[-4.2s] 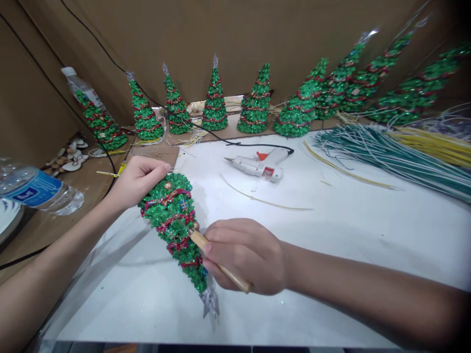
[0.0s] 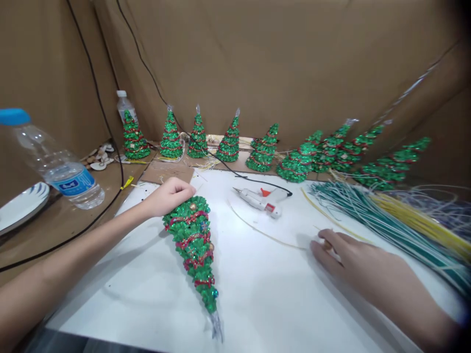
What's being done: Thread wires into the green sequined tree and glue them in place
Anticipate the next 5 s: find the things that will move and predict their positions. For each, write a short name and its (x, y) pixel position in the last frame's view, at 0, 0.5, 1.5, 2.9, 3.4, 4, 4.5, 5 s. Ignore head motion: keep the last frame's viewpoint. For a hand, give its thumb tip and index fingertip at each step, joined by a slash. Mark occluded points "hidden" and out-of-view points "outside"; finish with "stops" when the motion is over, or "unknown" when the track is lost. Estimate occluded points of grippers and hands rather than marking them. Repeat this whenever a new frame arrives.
green sequined tree with red garland and silver star: (194, 243) (194, 243) (194, 244) (188, 243) (188, 243) (188, 243) (184, 245) (185, 239)
wooden-handled awl: (331, 250) (321, 241) stops
thin yellow wire: (263, 233) (263, 233) (251, 241) (237, 222) (195, 229) (268, 235) (265, 252) (258, 253)
left hand: (199, 192)/(178, 199) (198, 193)/(179, 201) (195, 192)/(190, 198) unknown
right hand: (318, 243)/(322, 245) (294, 242)/(289, 238) (238, 210)/(234, 216) (230, 219)/(220, 223) (205, 228)/(201, 232) (192, 233)/(196, 243) (189, 236)/(179, 235) (178, 245)/(169, 240)

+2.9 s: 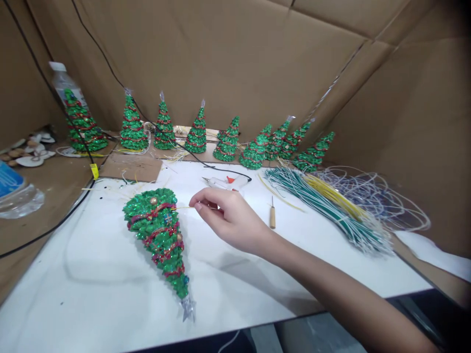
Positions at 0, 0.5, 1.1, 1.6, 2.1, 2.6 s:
thin yellow wire: (206, 208) (164, 220) (232, 215) (229, 230) (222, 233) hidden
right hand: (198, 205)/(189, 210) (174, 217)/(170, 221) (161, 223)/(166, 233) (158, 228)/(147, 229) (146, 238)/(135, 235) (166, 230)/(161, 238)

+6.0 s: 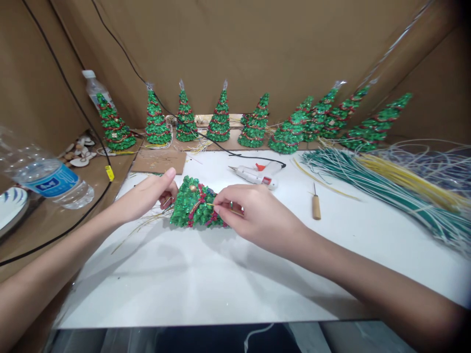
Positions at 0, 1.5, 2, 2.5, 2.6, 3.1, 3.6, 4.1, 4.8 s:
thin yellow wire: (213, 205) (227, 205) (227, 204) (228, 205) (228, 205) (228, 206) (222, 206) (218, 206) (217, 206)
right hand: (221, 207)/(216, 214) (252, 207)/(245, 210) (252, 206)/(244, 210) (253, 206)/(246, 212) (254, 206)/(246, 212) (252, 206)/(243, 217) (242, 207)/(233, 218) (229, 210)/(227, 215) (232, 208)/(230, 221)

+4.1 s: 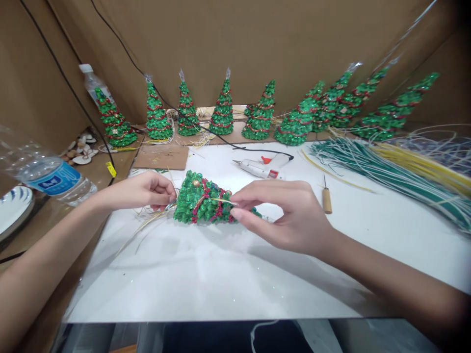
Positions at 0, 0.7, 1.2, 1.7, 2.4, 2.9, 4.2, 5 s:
thin yellow wire: (224, 201) (223, 201) (215, 199) (215, 198) hidden hidden hidden hidden
left hand: (173, 205)/(168, 206) (179, 203)/(177, 208) (180, 204)/(180, 208) (182, 204)/(182, 209) (186, 206)/(185, 211) (190, 211)/(180, 213) (197, 208)/(198, 212) (201, 211)/(199, 210)
right hand: (236, 205)/(235, 211) (240, 203)/(237, 217) (225, 199)/(222, 209) (222, 199)/(219, 207) (222, 196)/(220, 206) (217, 194)/(200, 181) (214, 202)/(200, 184) (214, 208)/(199, 188)

